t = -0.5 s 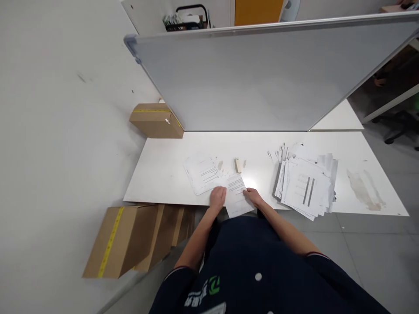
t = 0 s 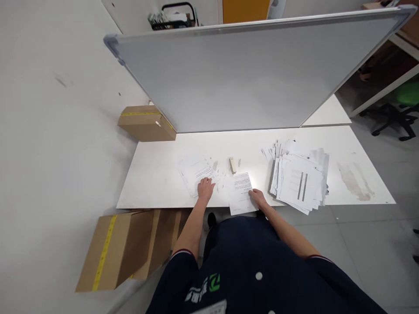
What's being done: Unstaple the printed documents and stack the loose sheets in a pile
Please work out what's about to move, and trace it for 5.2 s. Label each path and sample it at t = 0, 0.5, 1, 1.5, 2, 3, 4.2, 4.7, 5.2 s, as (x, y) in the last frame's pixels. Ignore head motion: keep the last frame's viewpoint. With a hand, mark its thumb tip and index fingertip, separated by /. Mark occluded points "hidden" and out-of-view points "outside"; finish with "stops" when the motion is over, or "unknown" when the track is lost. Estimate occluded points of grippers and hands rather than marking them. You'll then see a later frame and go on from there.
printed text sheet: (236, 194) (241, 193) (240, 196) (232, 182) (233, 182) (235, 184) (234, 184) (236, 177) (236, 180)
printed text sheet: (206, 176) (216, 184) (232, 189) hidden hidden hidden hidden hidden hidden
left hand: (214, 184)/(213, 181) (221, 189)/(223, 189) (247, 209)/(247, 208) (222, 186)/(215, 175) (227, 189)/(222, 178) (230, 189)/(226, 176) (228, 184)/(229, 184) (225, 179)/(225, 175) (225, 183)/(226, 186)

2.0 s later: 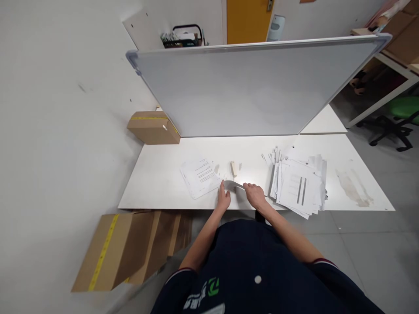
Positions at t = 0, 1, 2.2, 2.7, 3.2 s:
left hand: (228, 192)/(223, 180) (231, 192)/(228, 179) (229, 186)/(230, 186) (226, 181)/(226, 178) (227, 185)/(228, 188)
right hand: (248, 190)/(245, 189) (245, 189)/(245, 188) (247, 188)/(245, 187) (247, 178)/(245, 178) (246, 183)/(243, 183)

